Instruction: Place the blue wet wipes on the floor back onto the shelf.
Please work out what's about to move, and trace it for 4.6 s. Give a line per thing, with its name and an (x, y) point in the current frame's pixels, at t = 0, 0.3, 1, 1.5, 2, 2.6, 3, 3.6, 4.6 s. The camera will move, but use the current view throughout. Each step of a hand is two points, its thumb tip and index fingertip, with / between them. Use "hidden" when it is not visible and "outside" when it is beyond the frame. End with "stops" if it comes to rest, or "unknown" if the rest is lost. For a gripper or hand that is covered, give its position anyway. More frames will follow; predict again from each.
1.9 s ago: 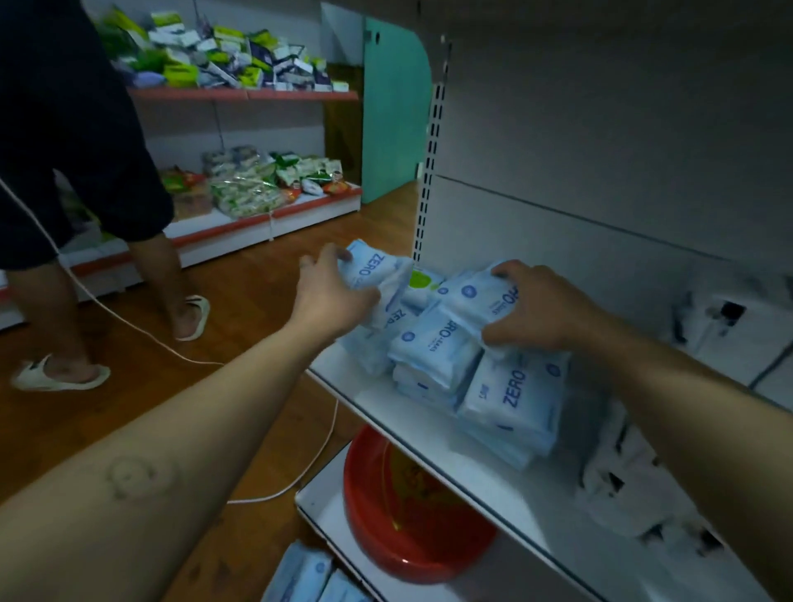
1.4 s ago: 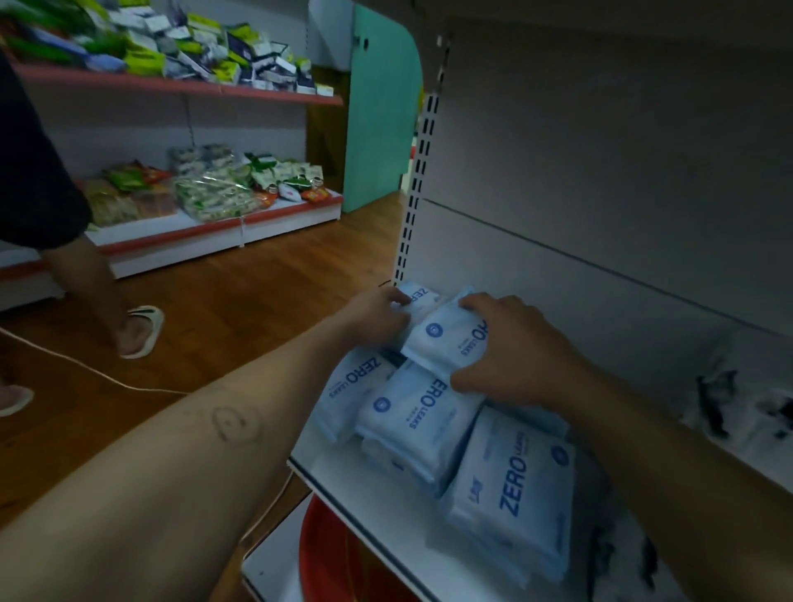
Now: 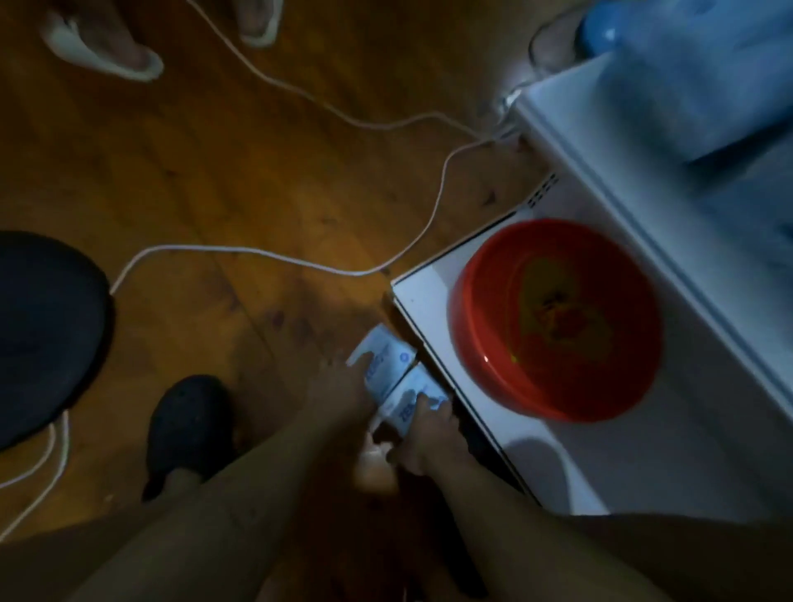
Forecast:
blue ZERO wipes pack: (382, 360) (389, 356) (314, 344) (653, 119) hidden outside outside outside outside
blue ZERO wipes pack: (413, 400) (409, 395) (390, 394) hidden hidden hidden outside outside outside
left hand: (382, 392)/(370, 351) (396, 384)/(376, 350) (331, 378)/(286, 337) (551, 236)/outside outside outside outside outside outside
right hand: (384, 450)/(422, 390) (385, 431)/(416, 374) (358, 425)/(411, 352) (757, 464)/outside unknown

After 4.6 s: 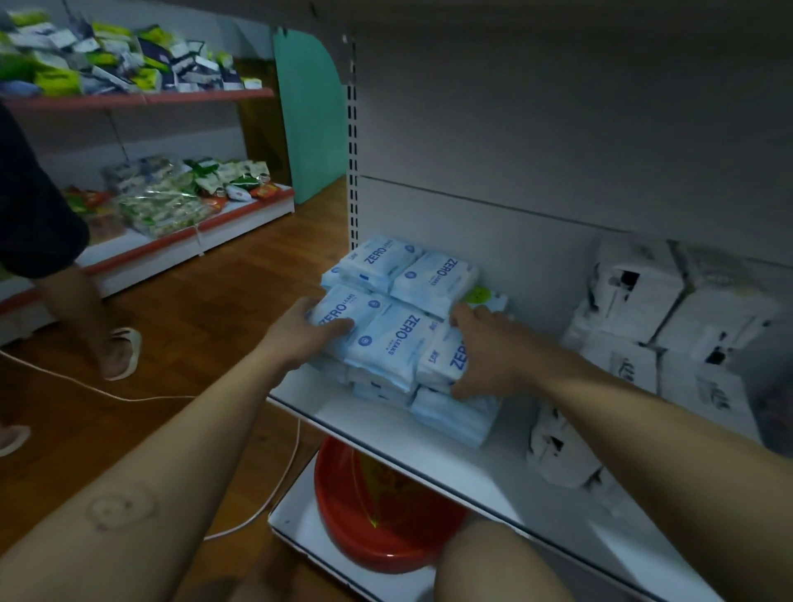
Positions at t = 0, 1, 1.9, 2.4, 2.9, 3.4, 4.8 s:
blue ZERO wipes pack: (346, 312) (339, 336) (339, 336) (339, 336) hidden hidden hidden
blue ZERO wipes pack: (449, 356) (462, 368) (462, 368) (462, 368) (462, 368) hidden hidden
left hand: (350, 321)/(325, 301) (452, 396)/(412, 310) (646, 470)/(609, 387) outside outside outside outside
right hand: (447, 395)/(451, 320) (527, 423)/(573, 279) (708, 458)/(771, 366) outside outside outside outside

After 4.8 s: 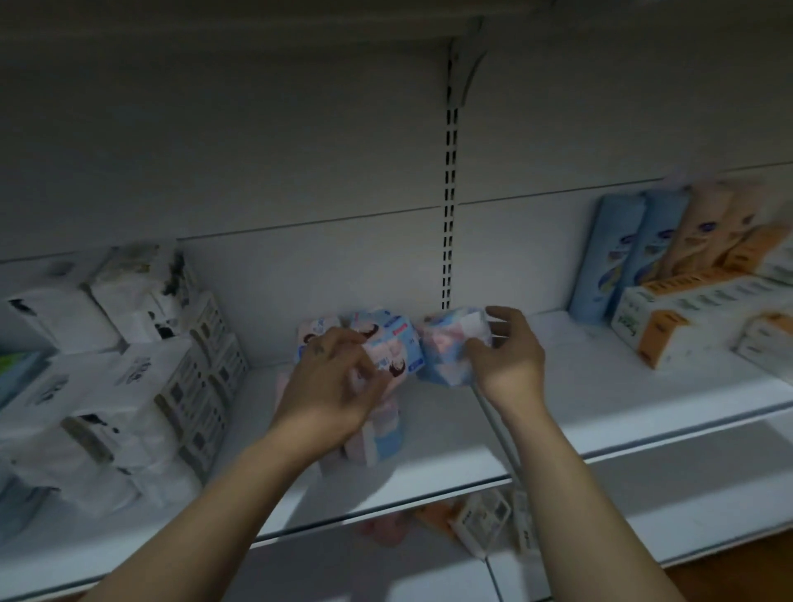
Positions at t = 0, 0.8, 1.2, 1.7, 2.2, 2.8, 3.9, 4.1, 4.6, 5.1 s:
pink and blue pack: (454, 344) (454, 404) (458, 367) (453, 383) (477, 367) (498, 344) (486, 327) (480, 322) (488, 318) (488, 318)
pink and blue pack: (384, 348) (384, 332) (371, 340) (371, 347) (374, 345) (442, 373) (435, 331) (433, 329) (426, 326) (426, 326)
pink and blue pack: (310, 428) (310, 428) (310, 428) (310, 428) (310, 428) (310, 428) (310, 428) (310, 428) (317, 410) (323, 414)
pink and blue pack: (374, 431) (374, 431) (374, 431) (374, 431) (374, 431) (374, 431) (374, 431) (374, 431) (374, 431) (387, 404)
left hand: (385, 378)/(370, 369) (385, 364)/(368, 292) (367, 335)/(358, 332) (375, 356)/(349, 312) (387, 354)/(313, 295) (451, 356)/(483, 339) (442, 337)/(434, 299) (437, 338)/(431, 301) (337, 390)/(311, 364) (341, 443)/(290, 400)
right hand: (473, 339)/(485, 310) (443, 378)/(472, 339) (475, 364)/(499, 341) (455, 404)/(468, 341) (499, 381)/(502, 352) (496, 337)/(514, 328) (488, 335)/(487, 302) (487, 331)/(482, 303) (383, 358)/(390, 329) (386, 418)/(390, 370)

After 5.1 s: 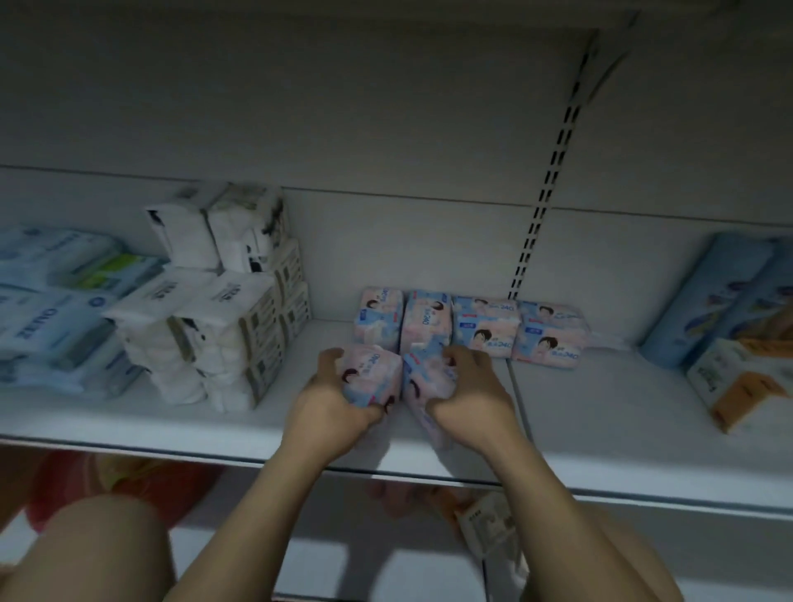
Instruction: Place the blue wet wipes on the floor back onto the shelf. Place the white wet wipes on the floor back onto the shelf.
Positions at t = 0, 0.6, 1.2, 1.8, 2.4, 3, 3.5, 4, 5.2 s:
pink and blue pack: (369, 376) (409, 436) (415, 400) (417, 376) (413, 409) (485, 390) (505, 346) (494, 337) (494, 337)
pink and blue pack: (430, 385) (490, 423) (494, 409) (512, 396) (561, 422) (574, 412) (566, 362) (574, 358) (574, 358)
pink and blue pack: (379, 315) (379, 315) (379, 315) (379, 315) (379, 315) (379, 315) (379, 315) (381, 315) (432, 369)
left hand: (380, 407)/(343, 356) (407, 448)/(397, 422) (369, 387)/(366, 359) (423, 376)/(406, 351) (413, 389)/(406, 381) (488, 414)/(455, 367) (495, 370)/(467, 332) (399, 325)/(382, 302) (414, 352)/(382, 323)
right hand: (427, 397)/(441, 354) (502, 428)/(519, 419) (489, 414)/(525, 383) (514, 391)/(553, 390) (593, 427)/(585, 417) (592, 424)/(591, 398) (553, 369)/(562, 356) (479, 344)/(505, 303) (442, 365)/(453, 323)

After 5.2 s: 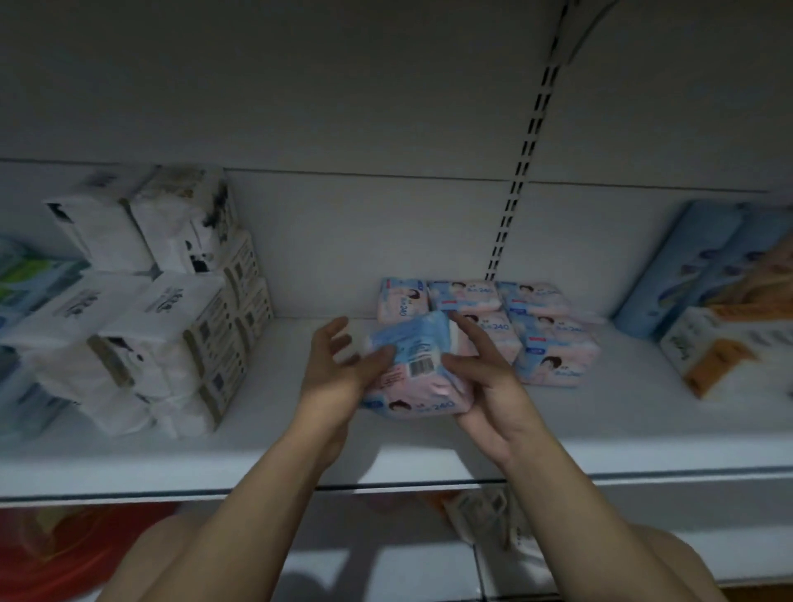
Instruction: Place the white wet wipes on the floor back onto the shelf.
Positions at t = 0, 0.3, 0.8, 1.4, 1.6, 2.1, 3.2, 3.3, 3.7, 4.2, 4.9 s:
pink and blue pack: (415, 365) (448, 376) (462, 409) (479, 392) (470, 395) (482, 412) (482, 412) (482, 412) (482, 412) (494, 395) (494, 395)
pink and blue pack: (403, 300) (403, 300) (403, 300) (403, 300) (408, 312) (409, 252) (615, 339) (597, 350) (608, 349) (591, 395) (576, 395)
left hand: (397, 351)/(358, 319) (395, 321)/(437, 364) (426, 355)/(441, 429) (441, 314)/(434, 336) (420, 326)/(404, 286) (426, 285)/(378, 232) (585, 374)/(551, 299) (594, 378)/(555, 281) (609, 337)/(568, 278) (499, 439)/(495, 331) (445, 423)/(425, 333)
right hand: (431, 365)/(437, 314) (494, 352)/(471, 361) (512, 367)/(495, 395) (503, 377)/(530, 354) (474, 397)/(484, 355) (484, 332)/(501, 306) (641, 319)/(585, 331) (632, 331)/(582, 359) (623, 349)/(612, 332) (602, 422)/(615, 368) (523, 425)/(569, 343)

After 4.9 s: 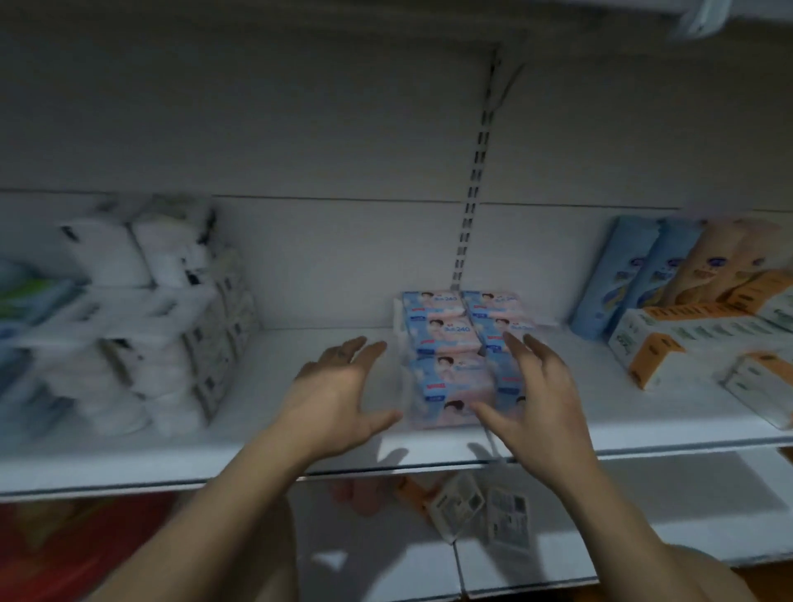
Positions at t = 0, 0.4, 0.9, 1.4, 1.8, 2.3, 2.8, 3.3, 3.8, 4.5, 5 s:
white wipes pack with cat print: (109, 242) (109, 242) (105, 238) (135, 235) (207, 186) (304, 369) (265, 393) (274, 411) (281, 426) (299, 362) (304, 338)
white wipes pack with cat print: (177, 238) (177, 238) (170, 232) (189, 232) (321, 226) (366, 344) (332, 369) (335, 370) (332, 368) (364, 352) (335, 391)
left hand: (403, 406)/(385, 331) (156, 415)/(151, 366) (96, 265)/(52, 206) (125, 251)/(103, 228) (183, 230)/(172, 191) (305, 438)/(292, 417) (277, 410)/(242, 394) (245, 427)/(253, 402) (277, 453)/(263, 376) (316, 388)/(301, 330) (283, 362)/(282, 327)
right hand: (471, 405)/(506, 334) (206, 443)/(222, 352) (118, 245)/(153, 182) (143, 242)/(168, 231) (291, 203)/(299, 188) (340, 396)/(342, 356) (318, 390)/(341, 353) (372, 433)/(344, 390) (331, 377)/(333, 335) (370, 366)/(389, 332) (351, 409)/(344, 360)

